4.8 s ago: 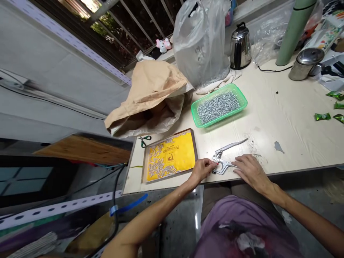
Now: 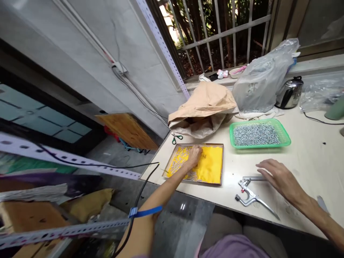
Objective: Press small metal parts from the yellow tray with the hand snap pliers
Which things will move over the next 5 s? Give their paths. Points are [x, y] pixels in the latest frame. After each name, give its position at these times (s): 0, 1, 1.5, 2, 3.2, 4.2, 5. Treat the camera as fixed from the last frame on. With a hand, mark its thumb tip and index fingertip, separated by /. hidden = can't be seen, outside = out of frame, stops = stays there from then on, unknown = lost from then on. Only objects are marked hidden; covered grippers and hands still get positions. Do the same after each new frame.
silver hand snap pliers: [250, 191] [254, 190] [251, 191] [249, 191] [265, 196] [255, 174] [253, 178]
left hand: [200, 149]/[201, 154] [242, 194]/[240, 191] [238, 194]/[238, 189] [242, 196]/[238, 190] [267, 206]/[275, 190] [277, 209]/[277, 200] [276, 229]/[279, 205]
right hand: [260, 167]/[255, 166] [271, 209]/[266, 205] [261, 203]/[264, 176] [261, 205]/[261, 180] [273, 211]/[275, 191] [286, 182]/[282, 177] [242, 176]/[241, 177]

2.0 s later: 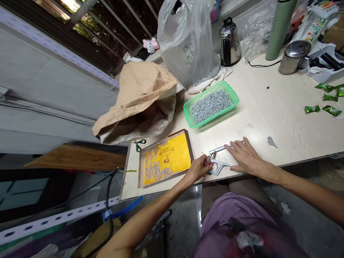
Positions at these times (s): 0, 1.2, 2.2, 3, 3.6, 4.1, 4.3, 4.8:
silver hand snap pliers: [218, 160] [232, 157] [220, 143] [220, 146] [223, 145] [219, 146] [215, 148] [215, 148]
yellow tray of metal parts: [166, 158] [166, 158] [166, 158] [166, 158] [166, 158] [166, 158] [166, 158] [174, 154]
left hand: [213, 167]/[208, 164] [234, 165]/[237, 148] [241, 163]/[241, 156] [245, 177]/[242, 159] [239, 170]/[239, 156] [245, 180]/[241, 160] [217, 173]/[214, 159] [139, 169]/[142, 168]
right hand: [231, 166]/[225, 146] [240, 165]/[237, 149] [243, 138]/[240, 135] [209, 150]/[209, 151] [203, 155]/[203, 155] [192, 99]/[191, 99] [214, 131]/[211, 126] [238, 157]/[233, 152]

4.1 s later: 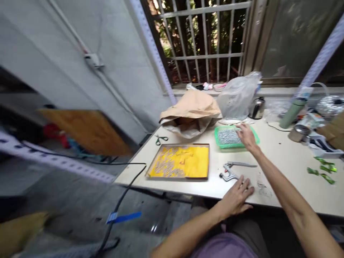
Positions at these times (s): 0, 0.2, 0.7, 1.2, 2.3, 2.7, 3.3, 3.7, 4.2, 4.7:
silver hand snap pliers: [232, 172] [231, 171] [231, 171] [231, 171] [231, 171] [231, 171] [231, 175] [233, 179] stops
small metal part: hidden hidden hidden hidden hidden hidden [223, 176] [229, 183] [227, 184] [227, 186]
left hand: [254, 211]/[254, 190] [232, 192]/[233, 178] [153, 162]/[154, 163] [150, 163]/[153, 164] [191, 165]/[192, 164] [191, 164]/[190, 167] [223, 176]/[221, 176] [232, 181]/[226, 185] [230, 185]/[224, 188] [230, 188]/[225, 190]
right hand: [237, 128]/[235, 128] [244, 153]/[241, 150] [252, 186]/[249, 180] [252, 183]/[250, 180] [253, 184]/[251, 182] [252, 184]/[250, 182] [238, 181]/[238, 182] [244, 184]/[240, 184] stops

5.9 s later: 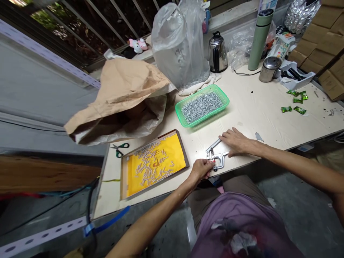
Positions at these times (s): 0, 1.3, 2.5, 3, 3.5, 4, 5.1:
silver hand snap pliers: [218, 153] [225, 149] [225, 149] [226, 151] [226, 149] [222, 148] [214, 148]
left hand: [218, 161]/[213, 168] [223, 151]/[225, 151] [226, 151]/[228, 147] [227, 152]/[228, 151] [227, 152]/[229, 147] [229, 152]/[225, 142] [172, 159]/[173, 161]
right hand: [228, 155]/[219, 140] [230, 149]/[230, 149] [226, 153]/[229, 147] [226, 153]/[231, 150] [227, 154]/[229, 147] [229, 152]/[227, 143] [227, 148]/[222, 145]

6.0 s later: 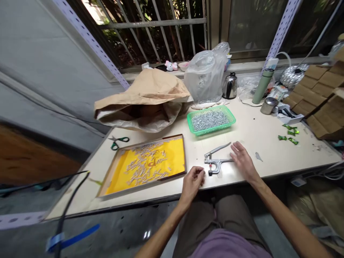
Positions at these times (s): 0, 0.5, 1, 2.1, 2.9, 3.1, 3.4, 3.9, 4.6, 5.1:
left hand: [204, 171]/[203, 172] [204, 169]/[201, 169] [204, 170]/[201, 169] [209, 175]/[213, 178] [207, 170]/[210, 171] [210, 171]/[211, 172] [198, 165]/[199, 167] [192, 154]/[187, 160] [207, 124]/[209, 118] [211, 168]/[207, 171]
right hand: [236, 154]/[233, 143] [247, 157]/[250, 143] [244, 154]/[251, 159] [227, 162]/[221, 160] [229, 161]/[226, 161] [233, 159]/[229, 159] [233, 158]/[230, 159] [230, 162]/[227, 163] [229, 162]/[226, 163] [225, 165]/[223, 166]

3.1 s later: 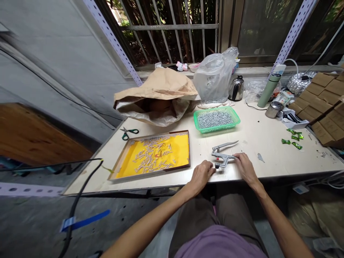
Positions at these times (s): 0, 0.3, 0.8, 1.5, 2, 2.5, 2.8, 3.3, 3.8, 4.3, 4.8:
silver hand snap pliers: [223, 155] [223, 154] [219, 159] [220, 159] [218, 161] [217, 162] stops
small metal part: hidden hidden hidden hidden [210, 165] [211, 169] [211, 170] [211, 171] [212, 172] stops
left hand: [212, 168]/[213, 169] [202, 160]/[202, 163] [197, 149]/[192, 154] [213, 122]/[215, 117] [213, 164]/[209, 167] [213, 167]/[209, 173] [215, 168]/[206, 175] [216, 171]/[209, 177] [215, 171]/[208, 177] [215, 173]/[210, 177] [211, 172]/[209, 179]
right hand: [235, 157]/[232, 157] [236, 157]/[233, 157] [232, 160]/[229, 161] [232, 161]/[228, 161] [227, 163]/[225, 163] [226, 163]/[225, 165] [227, 163]/[225, 166] [228, 164]/[225, 166] [227, 164]/[225, 166] [229, 168]/[221, 147] [230, 167]/[227, 156]

